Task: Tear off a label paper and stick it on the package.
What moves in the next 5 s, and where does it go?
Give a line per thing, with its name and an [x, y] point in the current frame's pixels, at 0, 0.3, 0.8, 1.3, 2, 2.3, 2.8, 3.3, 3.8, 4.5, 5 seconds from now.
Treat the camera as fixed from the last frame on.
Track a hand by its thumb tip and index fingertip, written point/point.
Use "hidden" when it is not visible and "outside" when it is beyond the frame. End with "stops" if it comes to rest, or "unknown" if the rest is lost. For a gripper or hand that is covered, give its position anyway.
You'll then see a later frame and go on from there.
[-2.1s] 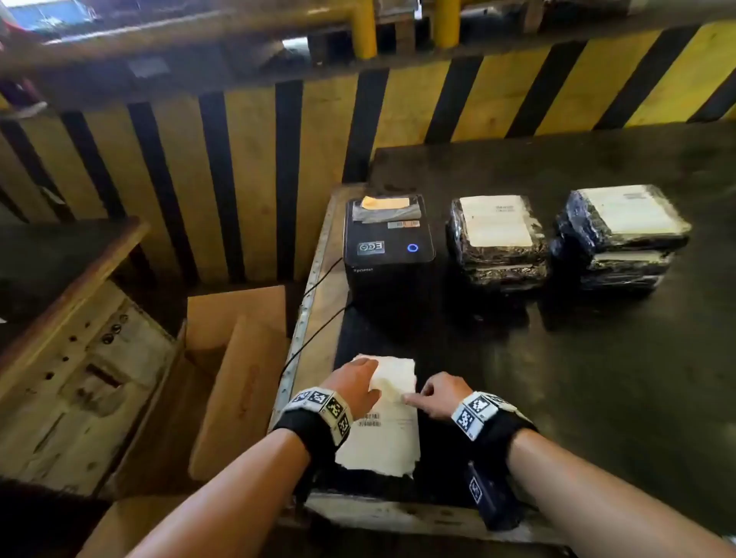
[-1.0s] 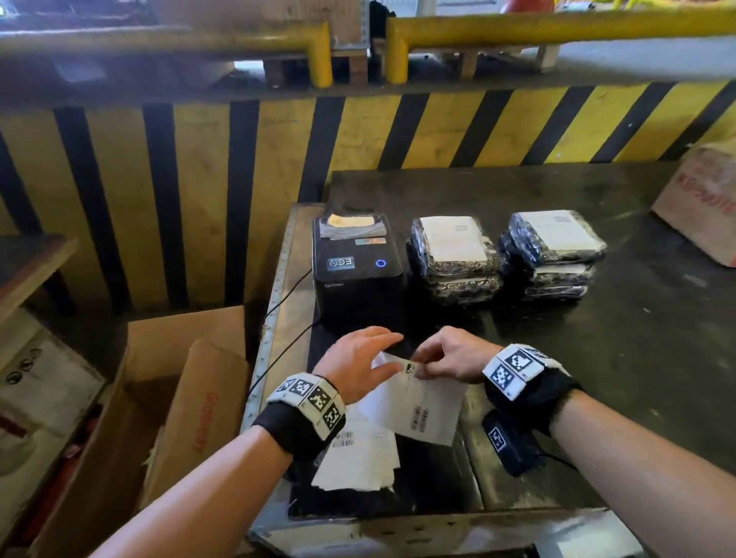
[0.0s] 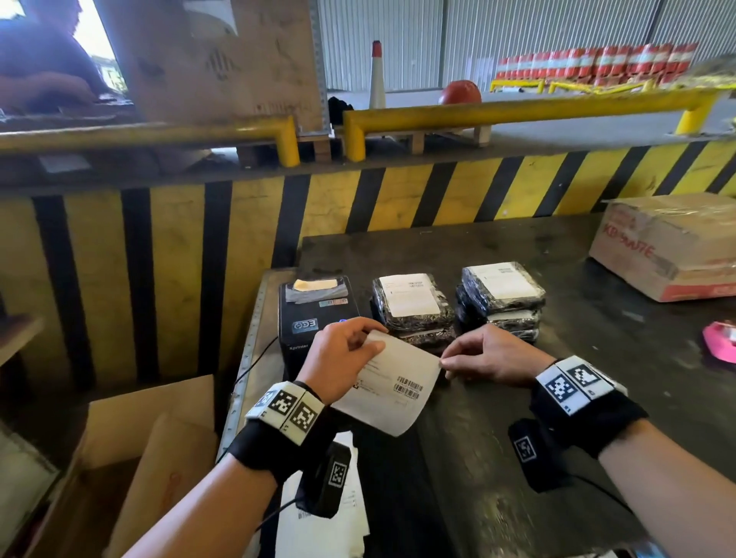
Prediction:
white barcode shipping label: [389, 383] [389, 384] [388, 388] [428, 387] [438, 384] [418, 395] [370, 378] [293, 380] [291, 420] [357, 377] [387, 350]
white label backing paper: hidden hidden hidden hidden hidden hidden [424, 388] [430, 370] [424, 418] [425, 461] [425, 461]
left hand: [383, 341]/[390, 332] [383, 337]/[390, 329] [380, 334]/[384, 328] [414, 337]/[417, 347] [399, 344]/[408, 340] [392, 346]/[401, 338] [333, 362]/[339, 355] [232, 372]/[237, 367] [273, 371]/[278, 369] [331, 327]/[337, 324] [349, 289]/[359, 299]
right hand: [440, 362]/[437, 364] [442, 354]/[438, 361] [441, 358]/[437, 366] [417, 340]/[412, 349] [425, 350]/[422, 355] [405, 354]/[402, 347] [430, 367]/[431, 361] [480, 355]/[480, 348] [418, 401]/[420, 397] [359, 368]/[361, 358] [395, 339]/[393, 331]

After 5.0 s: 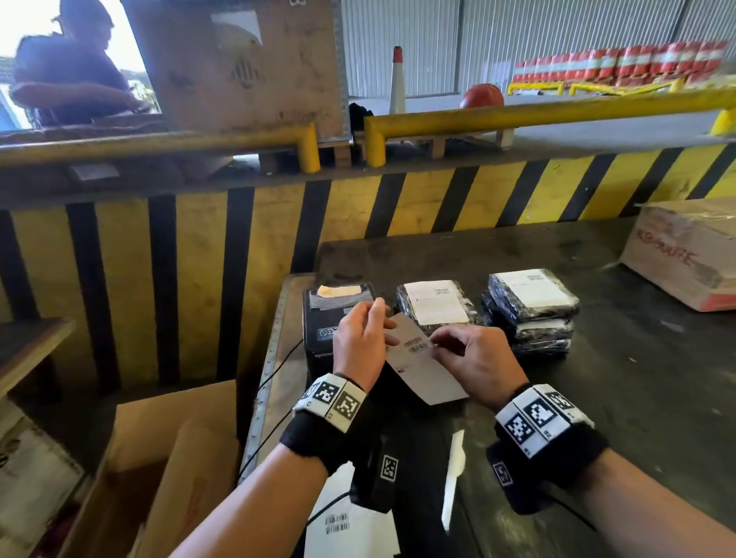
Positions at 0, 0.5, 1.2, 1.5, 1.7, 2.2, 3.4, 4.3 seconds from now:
white barcode shipping label: [421, 361] [465, 318] [434, 288] [435, 293] [435, 296] [434, 298] stops
left hand: [380, 297]/[390, 308] [436, 324]/[432, 315] [409, 288]/[405, 282] [410, 293]/[409, 286] [409, 295]/[408, 289] [408, 296]/[407, 290] [431, 325]/[429, 307] [433, 327]/[431, 308]
right hand: [428, 350]/[425, 341] [485, 301]/[488, 294] [449, 281]/[448, 275] [450, 285]/[451, 279] [450, 290]/[450, 284] [449, 293]/[449, 285] [415, 290]/[415, 294] [428, 301]/[422, 293]

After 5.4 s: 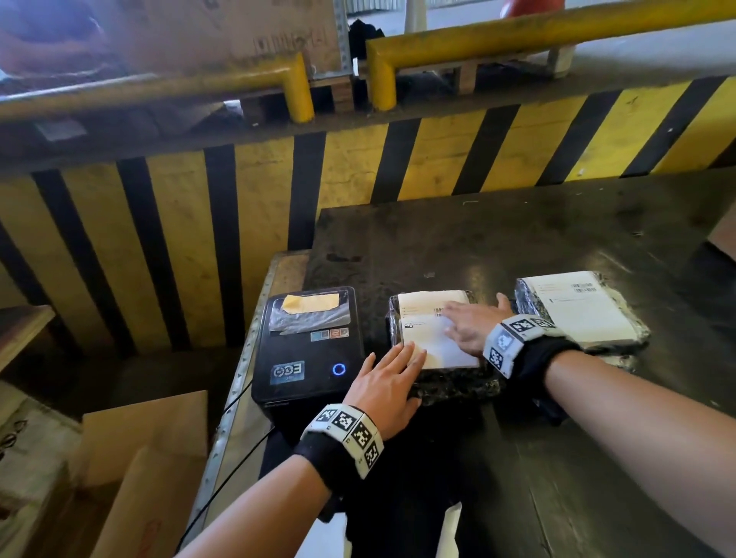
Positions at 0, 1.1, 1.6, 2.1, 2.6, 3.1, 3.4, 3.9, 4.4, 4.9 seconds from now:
left hand: [419, 394]/[424, 343] [425, 401]/[427, 343] [425, 400]/[427, 343] [434, 405]/[428, 341] [415, 405]/[417, 328] [402, 403]/[416, 331] [393, 389]/[414, 331] [408, 387]/[417, 330] [406, 379]/[415, 331] [410, 450]/[410, 433]
right hand: [443, 327]/[446, 315] [440, 341]/[439, 333] [447, 351]/[448, 338] [449, 356]/[452, 335] [443, 355]/[450, 339] [435, 363]/[437, 339] [428, 411]/[423, 378] [453, 395]/[451, 356] [471, 391]/[466, 353] [438, 343]/[484, 309]

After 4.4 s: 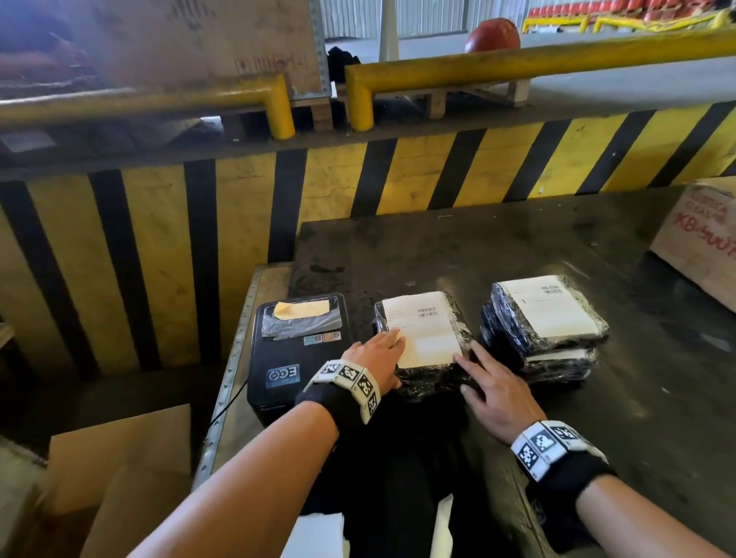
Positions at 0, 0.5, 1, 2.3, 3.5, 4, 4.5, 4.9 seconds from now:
white barcode shipping label: [421, 329] [421, 329] [416, 336] [540, 516] outside stops
black plastic-wrapped package: [424, 339] [424, 339] [420, 347] [545, 529] outside stops
white barcode shipping label: hidden hidden hidden hidden hidden outside outside [317, 537]
left hand: [398, 378]/[404, 332] [404, 445]/[403, 430] [402, 509]/[386, 455] [413, 537]/[389, 475] [350, 496]/[342, 466] outside/[275, 539] outside/[279, 543] [309, 497]/[321, 440]
right hand: [459, 385]/[453, 351] [427, 343]/[466, 311] [424, 347]/[463, 315] [564, 513]/[565, 456] [408, 455]/[415, 424] outside [355, 544]/outside [341, 519]/[348, 529]

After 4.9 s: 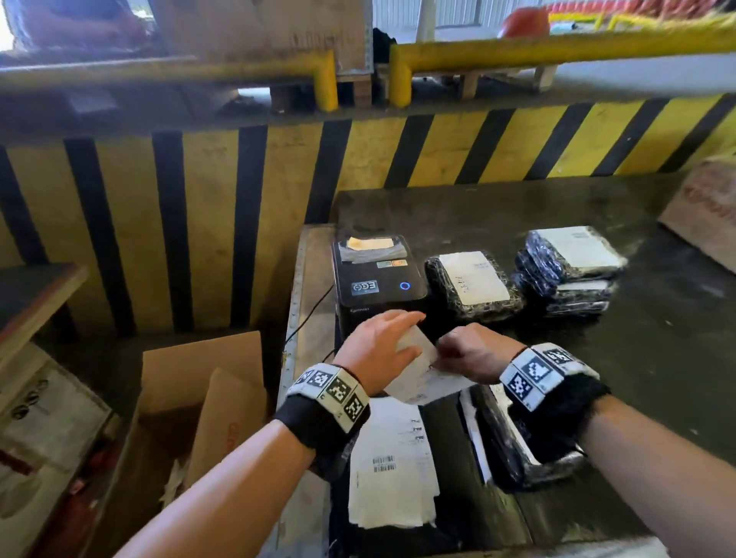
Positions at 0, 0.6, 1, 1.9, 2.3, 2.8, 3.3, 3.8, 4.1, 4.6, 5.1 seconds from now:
white barcode shipping label: [423, 370] [462, 346] [446, 322] [440, 316] [437, 325] [475, 331] [490, 344] [443, 327] [464, 325] [409, 294] [332, 329]
white label backing paper: hidden hidden hidden hidden hidden hidden hidden hidden hidden [487, 303] [536, 303]
left hand: [417, 344]/[421, 309] [431, 315]/[433, 310] [426, 295]/[431, 289] [434, 273]/[441, 267] [432, 276]/[439, 271] [448, 275]/[443, 260] [452, 282]/[459, 282] [437, 275]/[444, 272] [433, 278]/[443, 273] [351, 289]/[357, 279] [284, 299]/[292, 295]
right hand: [436, 365]/[442, 371] [468, 307]/[468, 297] [474, 310]/[475, 300] [496, 297]/[490, 304] [495, 299]/[487, 312] [477, 286]/[476, 296] [458, 292]/[456, 294] [456, 285]/[454, 283] [458, 294]/[460, 291] [531, 305]/[537, 297] [540, 288]/[544, 281]

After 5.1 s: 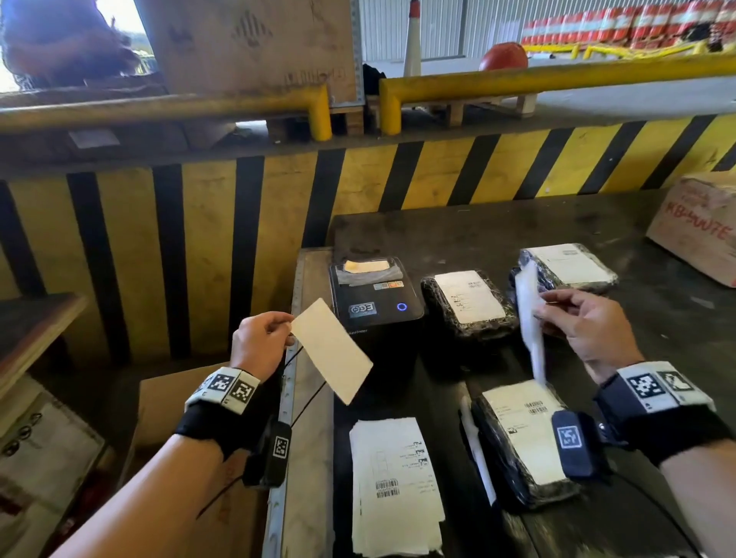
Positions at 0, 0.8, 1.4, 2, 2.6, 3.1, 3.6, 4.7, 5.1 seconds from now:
white barcode shipping label: [331, 350] [398, 366] [483, 304] [507, 268] [471, 291] [468, 297] stops
white label backing paper: [531, 319] [431, 438] stops
left hand: [284, 322]/[291, 317] [378, 312]/[389, 309] [442, 261]/[445, 266] [484, 273]/[479, 264] [447, 288]/[442, 282] [443, 293]/[441, 287] [446, 290]/[440, 281] [470, 331]/[456, 302] [471, 332]/[457, 302]
right hand: [533, 305]/[537, 297] [412, 348]/[416, 339] [491, 298]/[489, 288] [525, 256]/[525, 249] [487, 278]/[486, 273] [484, 286]/[482, 280] [484, 288]/[481, 281] [442, 285]/[438, 286] [445, 283]/[440, 280]

